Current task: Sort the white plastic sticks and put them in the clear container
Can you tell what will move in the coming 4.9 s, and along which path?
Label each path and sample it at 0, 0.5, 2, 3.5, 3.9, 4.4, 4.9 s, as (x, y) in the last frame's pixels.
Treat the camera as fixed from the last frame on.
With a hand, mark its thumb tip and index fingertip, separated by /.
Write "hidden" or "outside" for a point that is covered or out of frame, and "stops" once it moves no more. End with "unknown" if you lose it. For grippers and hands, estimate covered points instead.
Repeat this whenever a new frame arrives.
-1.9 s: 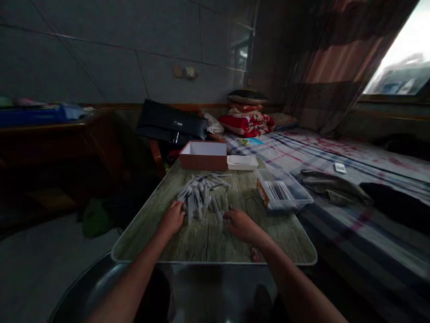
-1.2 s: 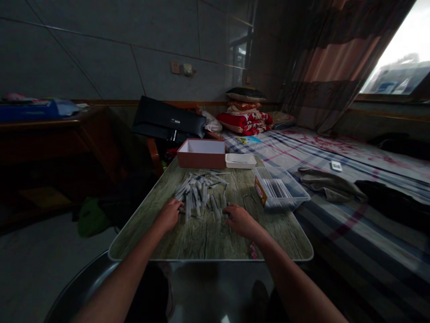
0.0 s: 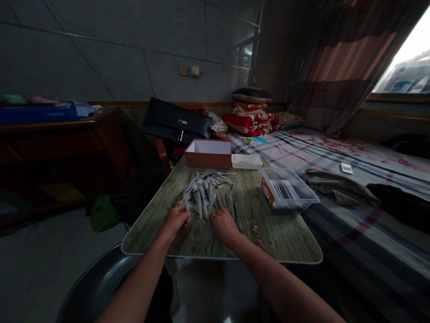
bunch of white plastic sticks: (186, 207) (181, 207) (193, 209) stops
left hand: (190, 213)/(191, 211) (188, 208)/(188, 209) (191, 211)/(193, 210) (194, 213)/(195, 209) (196, 213)/(196, 209) (200, 215)/(198, 210) (201, 215)/(198, 211)
right hand: (215, 222)/(212, 222) (220, 231)/(215, 229) (226, 203)/(226, 205) (220, 187)/(216, 186) (216, 187)/(213, 188) (213, 210)/(210, 208) (211, 212)/(207, 209)

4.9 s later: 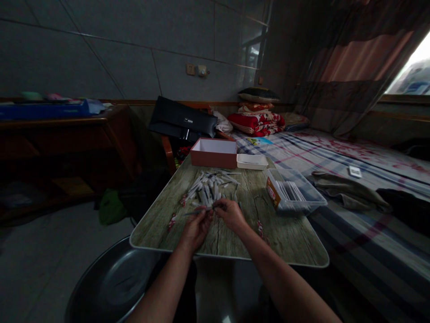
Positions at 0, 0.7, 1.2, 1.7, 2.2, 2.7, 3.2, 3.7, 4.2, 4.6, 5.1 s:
bunch of white plastic sticks: (200, 210) (201, 212) (202, 212) (203, 211) (202, 211) (182, 211) (175, 209) (178, 208) (194, 210) (202, 210) (211, 215)
left hand: (206, 213)/(204, 209) (208, 214)/(205, 211) (208, 213)/(205, 211) (209, 215)/(206, 212) (209, 214)/(205, 212) (188, 213)/(189, 212) (175, 215)/(183, 217) (178, 218)/(183, 220) (192, 220)/(197, 222) (199, 223)/(202, 225) (209, 227)/(213, 228)
right hand: (217, 211)/(213, 208) (217, 209)/(216, 213) (216, 212)/(217, 214) (217, 208)/(220, 219) (216, 210)/(218, 219) (217, 198)/(217, 198) (194, 195)/(192, 196) (192, 193)/(187, 190) (202, 192)/(203, 190) (205, 200)/(204, 197) unknown

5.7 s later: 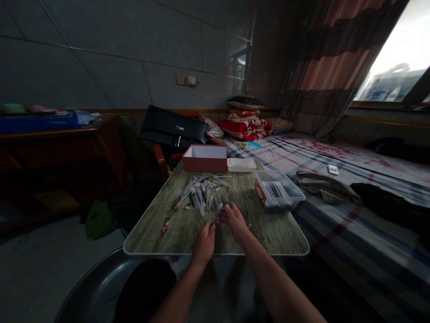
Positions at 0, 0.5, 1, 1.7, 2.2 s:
bunch of white plastic sticks: (218, 214) (216, 202) (264, 215) (278, 169) hidden
left hand: (213, 224)/(217, 224) (214, 209)/(212, 201) (263, 231)/(256, 220) (242, 233)/(236, 217) (237, 239)/(231, 222)
right hand: (225, 204)/(224, 204) (287, 241)/(281, 231) (272, 227)/(265, 224) (276, 174)/(277, 163) unknown

